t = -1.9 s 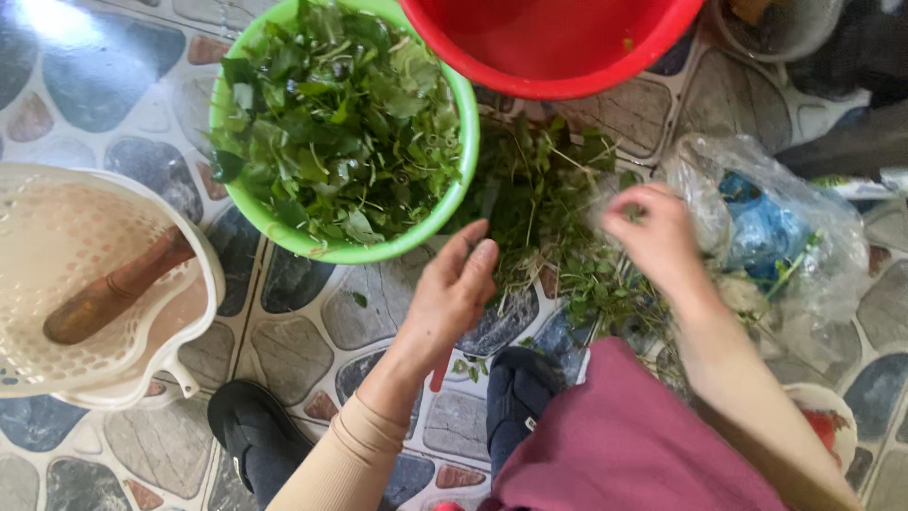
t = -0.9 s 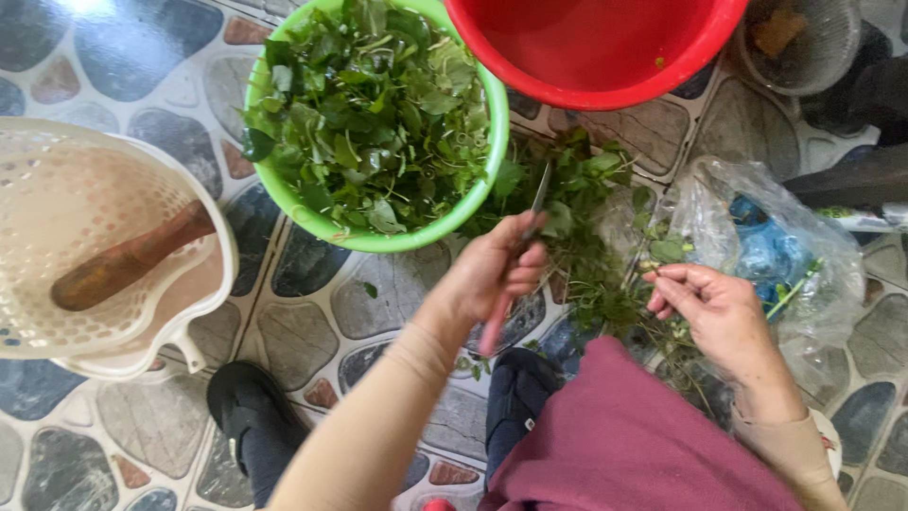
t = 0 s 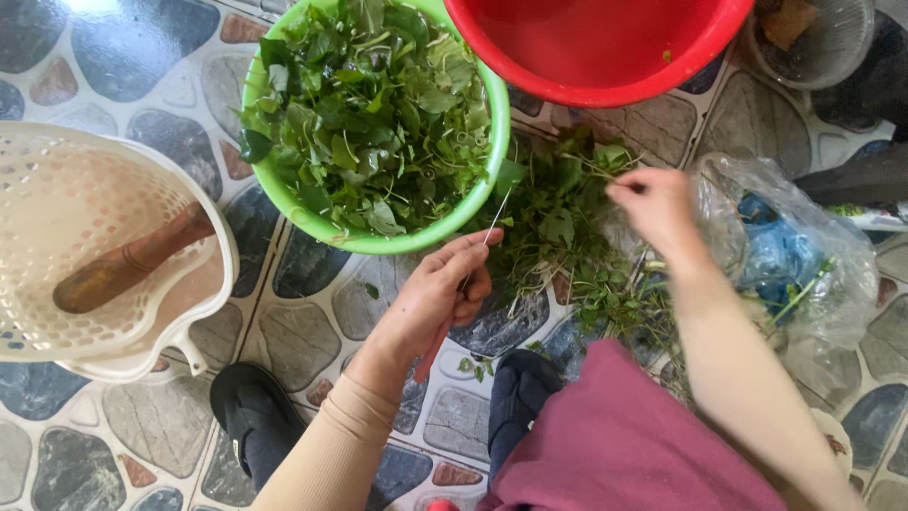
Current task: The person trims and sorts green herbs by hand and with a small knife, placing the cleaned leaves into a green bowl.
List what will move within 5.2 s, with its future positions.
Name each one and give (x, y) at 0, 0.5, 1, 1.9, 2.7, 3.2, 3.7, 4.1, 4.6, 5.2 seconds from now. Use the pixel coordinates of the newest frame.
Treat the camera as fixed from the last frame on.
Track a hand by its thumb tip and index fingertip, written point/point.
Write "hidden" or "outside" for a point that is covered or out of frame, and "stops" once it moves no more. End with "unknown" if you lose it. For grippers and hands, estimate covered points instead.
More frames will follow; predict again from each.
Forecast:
small red-handled knife: (465, 284) (519, 287) (439, 244) (408, 221) (502, 281) (459, 269) (367, 217) (400, 256) (431, 246) (342, 127)
broad-leaved herb sprig: (593, 168) (568, 160) (536, 199) hidden hidden hidden hidden hidden hidden hidden
small-leaved herb sprig: hidden hidden hidden hidden (627, 199) (513, 176) (538, 161) (504, 156) (511, 202) hidden
left hand: (482, 246)/(502, 231) (546, 247)/(574, 190) (447, 175)/(455, 151) (393, 166)/(432, 171) (520, 243)/(548, 230) (476, 220)/(490, 187) (338, 157)/(366, 183) (400, 193)/(399, 168) (449, 183)/(446, 153) (353, 136)/(315, 83)
right hand: (608, 187)/(615, 181) (599, 210)/(587, 198) (532, 167)/(532, 172) (667, 308)/(676, 268) (661, 205)/(659, 190) (527, 192)/(528, 171) (529, 169)/(530, 162) (490, 163)/(496, 152) (518, 203)/(522, 198) (598, 180)/(591, 175)

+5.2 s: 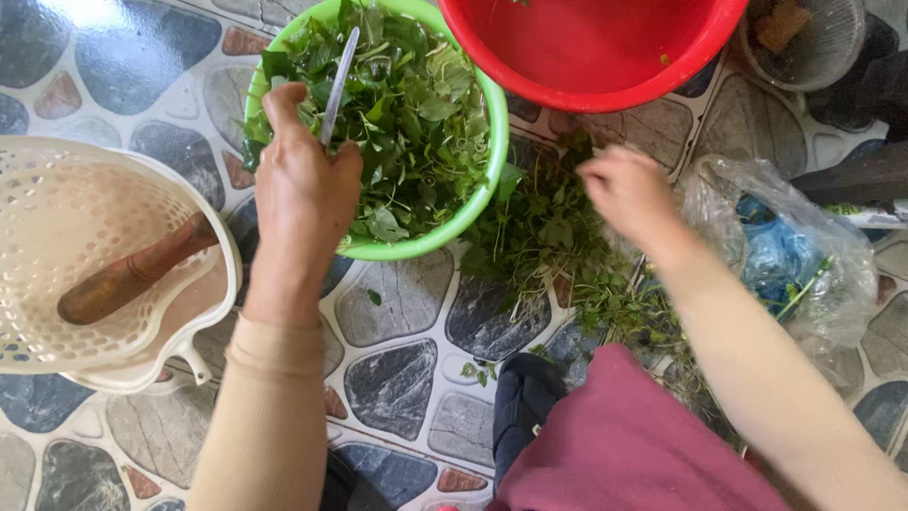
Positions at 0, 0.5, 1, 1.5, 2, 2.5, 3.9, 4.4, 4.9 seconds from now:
small red-handled knife: (326, 135) (474, 250) (369, 246) (419, 260) (524, 293) (409, 236) (470, 276) (406, 243) (411, 237)
leafy herb sprig: hidden hidden hidden (549, 224) (570, 189) (514, 151) hidden hidden hidden
left hand: (337, 143)/(298, 93) (489, 220)/(499, 190) (372, 188)/(389, 162) (429, 227)/(444, 210) (545, 279)/(559, 233) (435, 196)/(423, 165) (479, 254)/(490, 224) (405, 175)/(411, 193) (438, 214)/(428, 188)
right hand: (586, 180)/(579, 175) (606, 184)/(598, 180) (655, 304)/(665, 282) (559, 234)/(551, 235) (592, 231)/(576, 220) (524, 208)/(508, 204) (558, 230)/(558, 221) (576, 311)/(578, 312) (534, 208)/(535, 197)

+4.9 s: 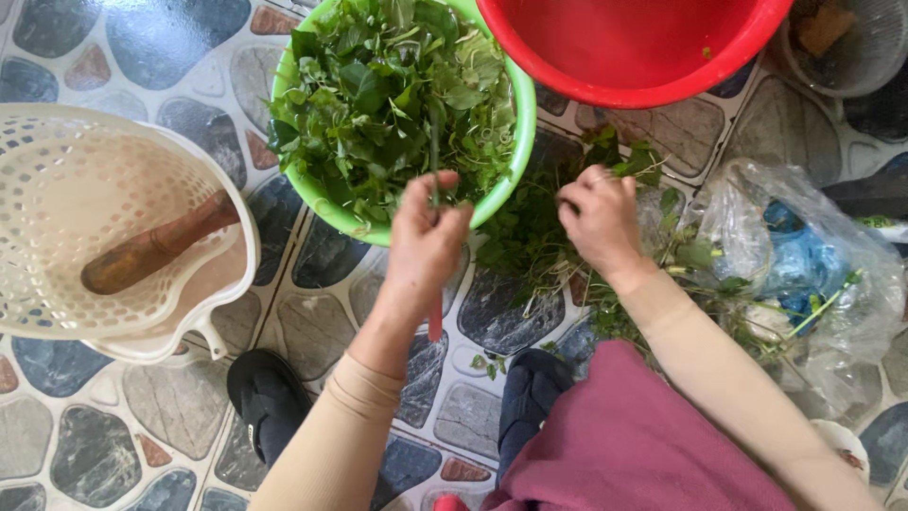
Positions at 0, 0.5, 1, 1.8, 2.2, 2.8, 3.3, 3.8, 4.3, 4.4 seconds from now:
small red-handled knife: (436, 227) (545, 261) (488, 251) (387, 147) (360, 166) (427, 252) (492, 271) (501, 268) (492, 231) (418, 218)
leafy herb sprig: hidden (558, 181) (508, 191) hidden hidden hidden hidden hidden hidden hidden
long-stemmed herb sprig: hidden hidden hidden hidden hidden (626, 177) (610, 200) (591, 185) (595, 257) hidden
left hand: (465, 206)/(455, 178) (564, 229)/(582, 208) (508, 220)/(503, 253) (379, 93)/(385, 126) (375, 124)/(358, 121) (448, 201)/(457, 182) (518, 205)/(522, 222) (530, 253)/(562, 216) (532, 215)/(523, 168) (455, 173)/(424, 126)
right hand: (559, 206)/(561, 195) (612, 194)/(609, 186) (548, 206)/(522, 188) (655, 336)/(678, 320) (562, 206)/(566, 201) (671, 178)/(678, 177) (605, 213)/(610, 203) (598, 205)/(586, 203) (599, 268)/(594, 268) (645, 337)/(647, 317)

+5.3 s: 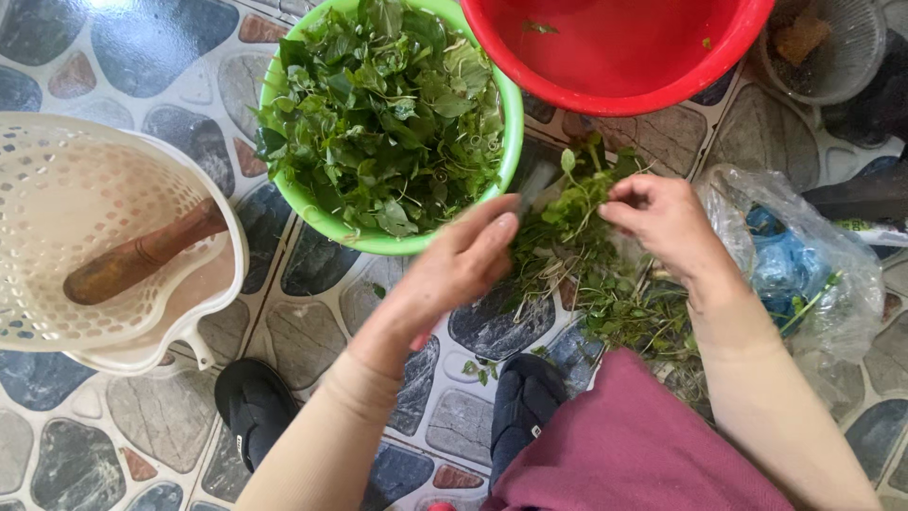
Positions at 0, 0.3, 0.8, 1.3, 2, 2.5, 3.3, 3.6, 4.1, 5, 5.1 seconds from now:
small red-handled knife: (482, 253) (531, 276) (523, 279) (519, 291) (500, 257) (429, 245) (446, 263) (454, 275) (467, 277) (514, 261) (494, 264)
small-leaved herb sprig: (582, 202) (586, 241) (606, 227) (603, 221) (630, 260) hidden hidden hidden hidden hidden hidden
bushy bunch of herbs: hidden hidden hidden hidden hidden hidden hidden hidden (601, 212) (537, 189) (534, 185)
left hand: (508, 229)/(515, 205) (562, 239)/(579, 237) (539, 243)/(571, 232) (540, 249)/(534, 232) (525, 219)/(533, 171) (435, 189)/(447, 196) (471, 232)/(482, 214) (488, 251)/(495, 226) (496, 259)/(507, 240) (539, 241)/(526, 264) (524, 230)/(521, 245)
right hand: (604, 213)/(606, 203) (614, 256)/(609, 243) (641, 223)/(639, 217) (623, 228)/(620, 214) (603, 260)/(600, 250) (633, 52)/(663, 47) (707, 309)/(651, 259) (635, 200)/(622, 193) (680, 225)/(686, 214) (592, 235)/(578, 232) (588, 228)/(580, 218)

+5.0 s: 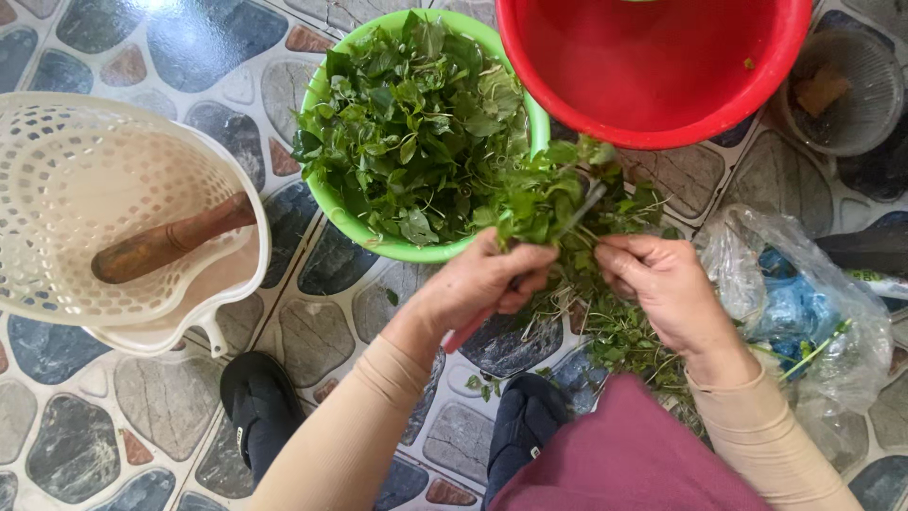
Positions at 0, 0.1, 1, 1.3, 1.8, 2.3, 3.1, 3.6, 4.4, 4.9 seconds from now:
small red-handled knife: (528, 267) (508, 268) (409, 161) (391, 156) (368, 151) (447, 243) (440, 188) (501, 274) (529, 284) (539, 286)
short herb sprig: hidden hidden hidden hidden hidden hidden hidden hidden (563, 238) (579, 248)
left hand: (554, 250)/(538, 271) (540, 238)/(535, 253) (435, 145)/(430, 109) (420, 137)/(407, 113) (437, 134)/(404, 137) (494, 193)/(485, 167) (437, 131)/(444, 137) (533, 240)/(530, 223) (543, 244)/(549, 267) (559, 257)/(572, 240)
right hand: (603, 251)/(588, 247) (599, 244)/(592, 233) (702, 399)/(725, 364) (668, 299)/(679, 273) (577, 255)/(569, 236) (659, 210)/(657, 202) (649, 332)/(662, 302) (595, 265)/(597, 262) (578, 261)/(555, 260) (585, 263)/(577, 283)

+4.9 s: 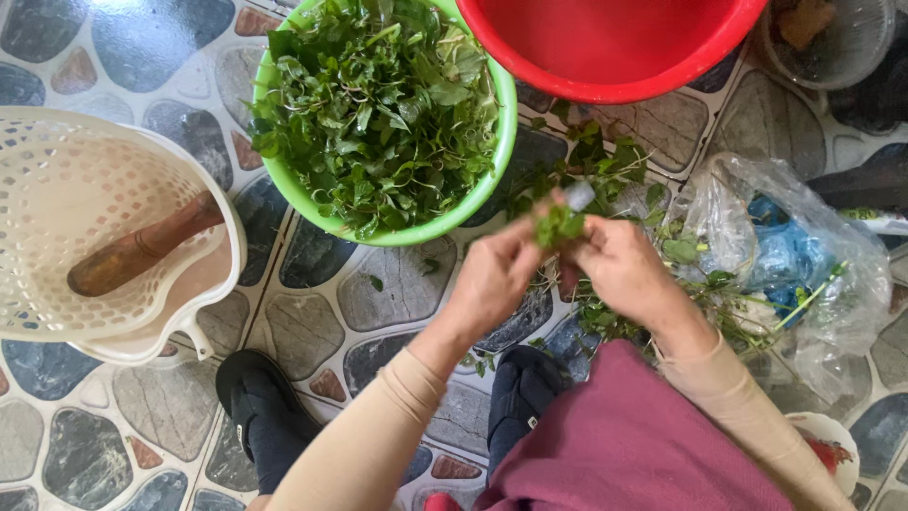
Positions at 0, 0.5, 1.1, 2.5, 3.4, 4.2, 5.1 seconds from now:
small red-handled knife: (518, 270) (437, 218) (497, 272) (485, 281) (430, 254) (433, 280) (457, 294)
left hand: (536, 238)/(550, 217) (428, 160)/(452, 170) (530, 264)/(549, 239) (505, 250)/(524, 216) (429, 198)/(458, 195) (458, 246)/(478, 242) (485, 241)/(497, 232)
right hand: (565, 241)/(559, 262) (563, 239)/(569, 234) (563, 248)/(561, 239) (566, 242)/(564, 229) (547, 210)/(547, 200) (668, 294)/(667, 277) (563, 228)/(562, 222)

